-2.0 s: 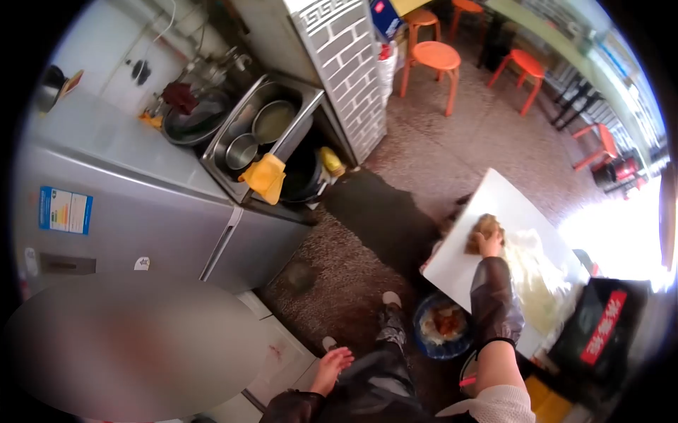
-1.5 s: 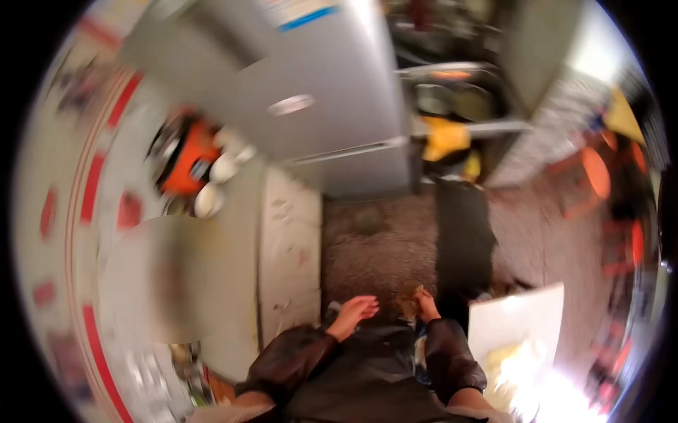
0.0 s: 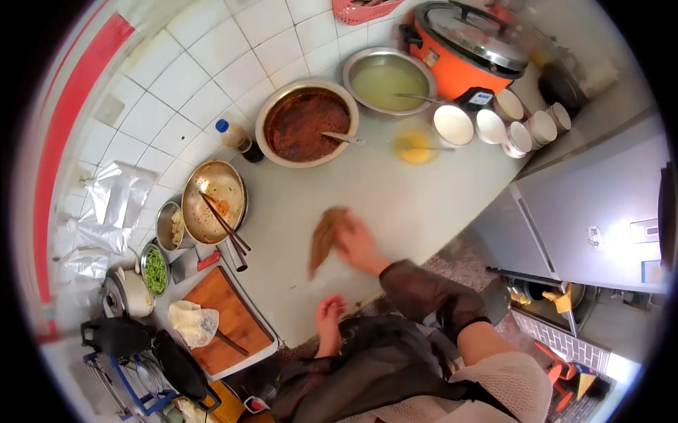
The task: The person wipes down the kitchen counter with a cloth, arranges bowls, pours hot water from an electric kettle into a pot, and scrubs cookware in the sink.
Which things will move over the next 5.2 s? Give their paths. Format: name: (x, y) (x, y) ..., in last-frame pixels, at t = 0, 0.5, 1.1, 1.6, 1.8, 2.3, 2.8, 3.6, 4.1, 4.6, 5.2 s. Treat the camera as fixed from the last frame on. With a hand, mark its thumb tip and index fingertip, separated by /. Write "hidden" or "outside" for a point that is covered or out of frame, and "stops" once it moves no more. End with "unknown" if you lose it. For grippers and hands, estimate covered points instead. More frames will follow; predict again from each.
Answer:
brown cleaning cloth: (325, 237) (361, 155) (366, 161) (385, 178) (457, 165) (463, 197) (401, 238) (515, 142) (514, 152) (521, 190) (532, 151)
small stack of white bowls: (517, 139) (517, 139) (517, 139) (517, 139) (517, 139) (517, 139) (517, 139) (517, 139) (517, 139) (516, 140) (506, 156)
left hand: (335, 304)/(337, 296) (330, 297)/(333, 291) (332, 290)/(336, 285) (344, 290)/(349, 284) (351, 292)/(355, 288) (352, 294)/(355, 290) (406, 258)/(411, 247) (499, 141)/(490, 131) (497, 137)/(492, 131) (516, 146)/(507, 140) (504, 165)/(497, 160)
right hand: (341, 247)/(339, 229) (366, 157)/(365, 146) (368, 181)/(367, 163) (394, 204)/(389, 185) (459, 180)/(462, 164) (450, 218)/(450, 206) (394, 252)/(393, 238) (488, 151)/(498, 138) (489, 157)/(496, 144) (515, 196)/(508, 191) (515, 152)/(520, 148)

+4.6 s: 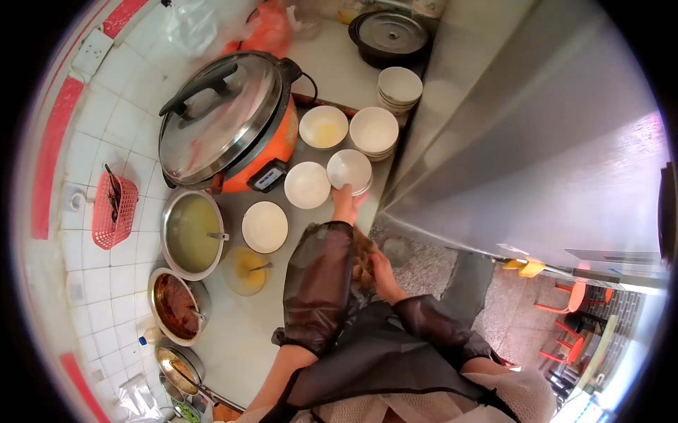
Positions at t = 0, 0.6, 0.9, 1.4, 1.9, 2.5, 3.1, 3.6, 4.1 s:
brown cleaning cloth: (362, 261) (371, 180) (340, 155) (321, 245) (348, 184) (342, 188) (330, 220) (357, 268) (350, 87)
small stack of white bowls: (350, 172) (313, 249) (305, 286) (305, 293) (297, 311) (302, 312) (307, 308) (362, 182) (357, 183)
left hand: (351, 183)/(342, 175) (315, 263)/(315, 249) (307, 299)/(303, 287) (306, 306)/(305, 294) (300, 322)/(297, 308) (305, 324)/(302, 310) (307, 319)/(306, 305) (358, 195)/(351, 183) (341, 233)/(341, 224)
right hand: (372, 254)/(363, 250) (352, 193)/(358, 181) (329, 167)/(337, 149) (331, 254)/(328, 245) (337, 210)/(338, 190) (339, 215)/(329, 197) (332, 240)/(327, 226) (371, 271)/(363, 268) (343, 88)/(349, 81)

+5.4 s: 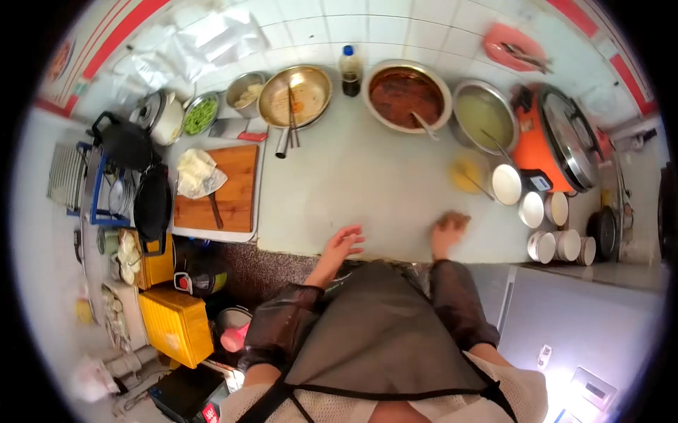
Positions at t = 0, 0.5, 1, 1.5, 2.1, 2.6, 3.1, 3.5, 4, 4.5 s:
brown cleaning cloth: (453, 222) (338, 236) (464, 387) outside (509, 382) (516, 391) (507, 416) (501, 406) stops
left hand: (358, 235)/(365, 229) (314, 262)/(319, 255) (468, 355)/(469, 351) (490, 421)/(487, 419) (498, 396)/(496, 394) (521, 383)/(517, 383) (511, 415)/(513, 415) (507, 408)/(506, 410) stops
right hand: (442, 224)/(450, 212) (352, 254)/(340, 252) (466, 388)/(469, 383) outside (509, 386)/(512, 384) (515, 399)/(518, 396) (511, 415)/(510, 409) (492, 403)/(494, 400) (496, 405)/(495, 403) (495, 406)/(492, 406)

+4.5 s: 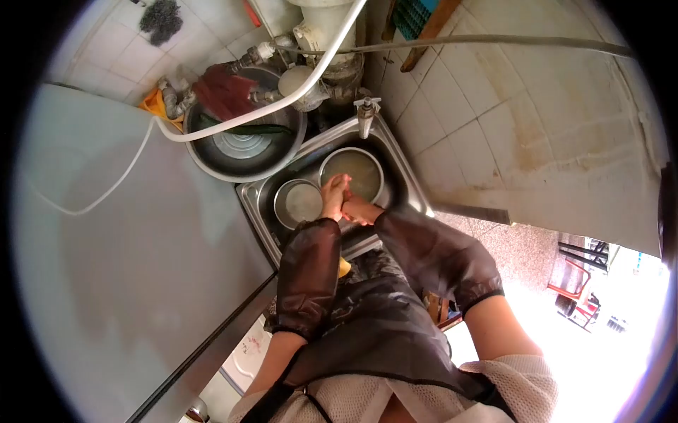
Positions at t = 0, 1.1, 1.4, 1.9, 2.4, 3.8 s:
brown cleaning cloth: (346, 197) (372, 277) (405, 326) (451, 399) hidden hidden
left hand: (347, 174)/(349, 173) (300, 240)/(308, 231) (300, 254)/(303, 243) (295, 233)/(301, 227) (266, 249)/(281, 248) (289, 241)/(305, 219)
right hand: (342, 213)/(344, 216) (354, 203)/(354, 202) (371, 241)/(368, 231) (433, 361)/(437, 360) (362, 249)/(355, 244) (311, 221)/(301, 199)

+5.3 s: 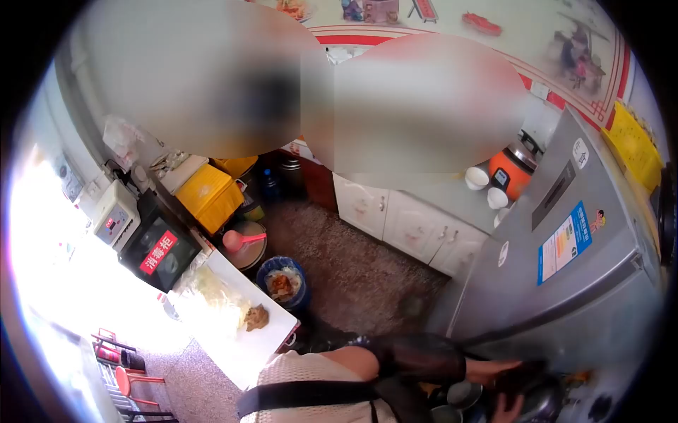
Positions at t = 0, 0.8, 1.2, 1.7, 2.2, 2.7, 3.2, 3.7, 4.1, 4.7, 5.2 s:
dark red towel: (519, 379) (477, 402) hidden hidden hidden hidden hidden hidden hidden hidden hidden
black power cord with plug: hidden hidden hidden hidden hidden (228, 145) (228, 145) (228, 145) (225, 137) (239, 130) (238, 127)
left hand: (514, 366)/(514, 373) (504, 407)/(507, 408) (474, 373)/(476, 374) (357, 253)/(360, 256) (311, 189)/(316, 193) (254, 146)/(257, 147) (214, 117)/(211, 117) (213, 113)/(210, 112) (220, 127)/(218, 126) (223, 126)/(218, 126) (218, 121)/(222, 121)
right hand: (515, 392)/(539, 401) (513, 406)/(518, 401) (560, 412)/(565, 417) (397, 303)/(396, 303) (379, 228)/(381, 230) (276, 117)/(276, 118) (236, 121)/(236, 122) (230, 123)/(231, 124) (229, 134)/(229, 134) (239, 131)/(241, 130) (238, 131)/(240, 128)

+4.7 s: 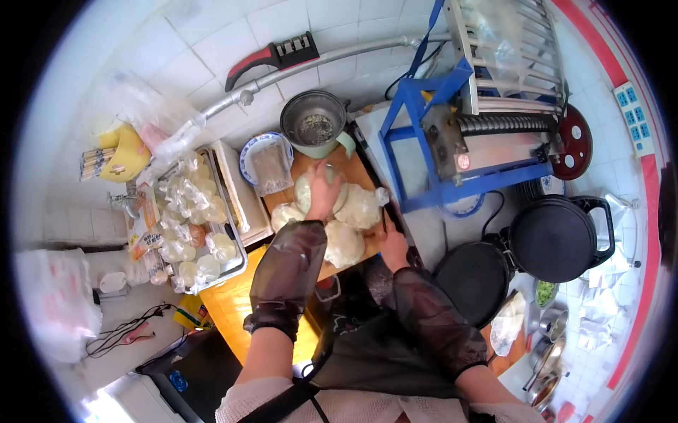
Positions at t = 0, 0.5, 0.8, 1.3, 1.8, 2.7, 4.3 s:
small green electric pot: (315, 123) (311, 124) (306, 130) (283, 199) (333, 259) outside outside
black power cord with plug: (383, 214) (382, 201) (365, 160) (357, 147) (402, 219) hidden hidden
left hand: (339, 173)/(323, 157) (326, 131)/(339, 134) (317, 156)/(329, 165) (297, 232)/(314, 241) (332, 316)/(334, 330) outside outside
right hand: (382, 233)/(388, 222) (379, 226)/(387, 212) (370, 174)/(368, 176) (354, 151)/(351, 162) (405, 249)/(400, 248) outside unknown

